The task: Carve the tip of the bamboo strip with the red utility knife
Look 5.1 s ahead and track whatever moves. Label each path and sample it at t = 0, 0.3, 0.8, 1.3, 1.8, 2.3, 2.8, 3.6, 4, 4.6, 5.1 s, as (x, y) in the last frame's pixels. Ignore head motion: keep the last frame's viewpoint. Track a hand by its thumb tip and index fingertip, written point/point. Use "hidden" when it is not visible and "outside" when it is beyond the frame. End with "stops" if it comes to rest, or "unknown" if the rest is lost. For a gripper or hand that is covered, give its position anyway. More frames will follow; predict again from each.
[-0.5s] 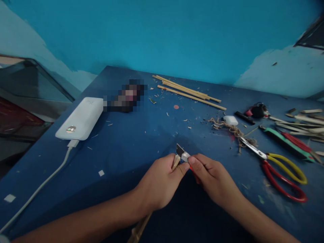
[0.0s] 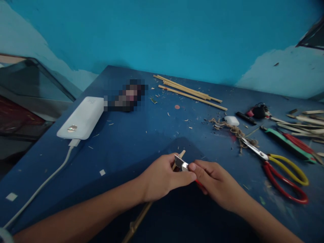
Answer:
bamboo strip with a node: (145, 211) (146, 211) (145, 212) (144, 216) (143, 221) (145, 216) (145, 220) (147, 220) (153, 220) stops
red utility knife: (192, 172) (193, 172) (194, 173) (194, 173) (191, 166) (195, 174) (193, 170) (191, 163) (200, 166) (197, 175) (197, 175)
left hand: (197, 178)/(182, 173) (196, 177)/(192, 181) (200, 177)/(196, 176) (197, 174)/(199, 179) (195, 167)/(193, 177) (198, 174)/(196, 174) (196, 171)/(195, 176) (192, 163)/(188, 175) (192, 167)/(183, 178) (191, 173)/(185, 176) (192, 171)/(188, 174)
right hand: (189, 165)/(200, 185) (189, 163)/(198, 184) (189, 162)/(198, 183) (189, 162)/(197, 182) (191, 161)/(200, 179) (190, 161)/(199, 183) (189, 160)/(198, 180) (190, 156)/(198, 176) (196, 151)/(202, 174) (191, 163)/(201, 184) (190, 162)/(200, 182)

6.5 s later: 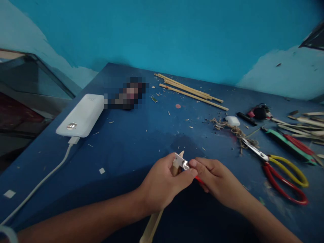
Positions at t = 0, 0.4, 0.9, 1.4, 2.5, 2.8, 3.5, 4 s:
bamboo strip with a node: (155, 219) (156, 218) (155, 223) (157, 219) (150, 225) (151, 227) (153, 227) (153, 222)
red utility knife: (194, 173) (196, 175) (192, 167) (195, 172) (200, 177) (199, 176) (195, 170) (194, 169)
left hand: (194, 169)/(183, 173) (197, 174)/(185, 173) (194, 165)/(192, 166) (197, 170)/(189, 173) (199, 178)/(186, 184) (198, 175)/(193, 183) (195, 168)/(194, 177) (195, 166)/(191, 175)
right hand: (189, 161)/(200, 183) (189, 160)/(199, 182) (189, 158)/(198, 177) (190, 158)/(199, 180) (194, 165)/(207, 186) (195, 164)/(207, 186) (192, 161)/(203, 181) (191, 159)/(201, 179)

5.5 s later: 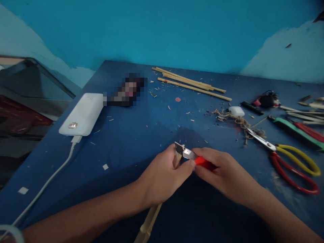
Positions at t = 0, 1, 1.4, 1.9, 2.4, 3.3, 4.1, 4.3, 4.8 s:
bamboo strip with a node: (153, 212) (148, 206) (149, 206) (152, 199) (153, 203) (153, 207) (155, 206) stops
left hand: (193, 160)/(186, 162) (190, 156)/(181, 165) (188, 152)/(178, 164) (197, 165)/(189, 162) (196, 164)/(191, 162) (192, 155)/(187, 161) (189, 152)/(186, 161) (191, 152)/(189, 161) (194, 155)/(187, 167)
right hand: (197, 167)/(193, 170) (192, 164)/(187, 159) (190, 158)/(193, 165) (191, 167)/(193, 171) (193, 166)/(194, 172) (190, 163)/(193, 169) (188, 162)/(188, 162) (187, 163)/(186, 162) (189, 164)/(189, 158)

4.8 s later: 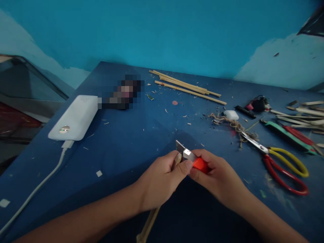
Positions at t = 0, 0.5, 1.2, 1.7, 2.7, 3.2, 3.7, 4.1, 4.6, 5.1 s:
bamboo strip with a node: (153, 215) (156, 223) (155, 221) (155, 209) (149, 215) (152, 211) (151, 217) (152, 212) (151, 213) (150, 217)
red utility knife: (197, 162) (206, 160) (209, 161) (209, 157) (200, 166) (198, 163) (198, 165) (197, 166) (197, 170) (198, 171)
left hand: (192, 161)/(185, 172) (208, 184)/(198, 182) (200, 175)/(191, 193) (185, 153)/(181, 173) (195, 166)/(188, 169) (194, 162)/(189, 168) (193, 165)/(187, 171) (195, 169)/(185, 176) (195, 175)/(193, 179) (201, 174)/(195, 181)
right hand: (187, 169)/(186, 163) (191, 167)/(192, 160) (194, 168)/(194, 162) (197, 161)/(197, 159) (191, 168)/(199, 180) (190, 167)/(195, 177) (190, 169)/(193, 177) (189, 175)/(196, 181) (190, 179)/(196, 183) (190, 178)/(192, 184)

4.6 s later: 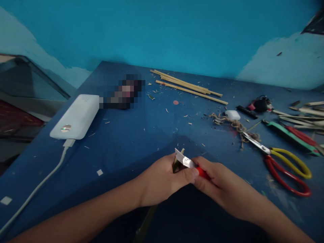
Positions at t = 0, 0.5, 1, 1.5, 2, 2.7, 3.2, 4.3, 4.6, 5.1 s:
bamboo strip with a node: (151, 213) (150, 216) (148, 215) (146, 216) (145, 217) (145, 214) (143, 216) (143, 224) (144, 224) (150, 219)
left hand: (196, 175)/(194, 179) (201, 174)/(195, 181) (201, 171)/(184, 189) (199, 171)/(190, 182) (195, 167)/(191, 183) (199, 173)/(190, 185) (197, 172)/(193, 181) (188, 163)/(188, 173) (190, 159)/(191, 170) (190, 157)/(183, 174)
right hand: (190, 178)/(197, 183) (190, 178)/(193, 184) (190, 177)/(199, 186) (190, 177)/(197, 185) (190, 177)/(197, 187) (189, 180)/(195, 189) (190, 176)/(196, 187) (187, 173)/(188, 175) (188, 170)/(189, 173) (185, 170)/(187, 172)

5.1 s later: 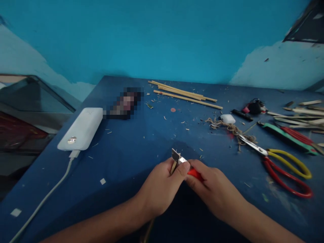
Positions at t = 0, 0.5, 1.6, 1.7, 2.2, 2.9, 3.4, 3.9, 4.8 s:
bamboo strip with a node: (151, 224) (151, 225) (157, 227) (156, 228) (158, 228) (158, 229) (158, 225) (160, 218) (154, 221)
red utility knife: (191, 171) (191, 170) (197, 172) (197, 173) (197, 170) (196, 170) (197, 173) (197, 171) (198, 174)
left hand: (187, 162)/(182, 179) (186, 161)/(182, 176) (182, 172)/(181, 177) (182, 173)/(181, 179) (186, 166)/(184, 175) (183, 166)/(180, 178) (189, 172)/(181, 175) (190, 170)/(187, 174) (195, 176)/(185, 177)
right hand: (184, 175)/(186, 177) (184, 173)/(186, 176) (190, 176)/(199, 187) (190, 176)/(200, 187) (188, 174)/(201, 184) (186, 174)/(199, 182) (188, 179)/(200, 187) (188, 178)/(196, 183) (190, 183)/(201, 187)

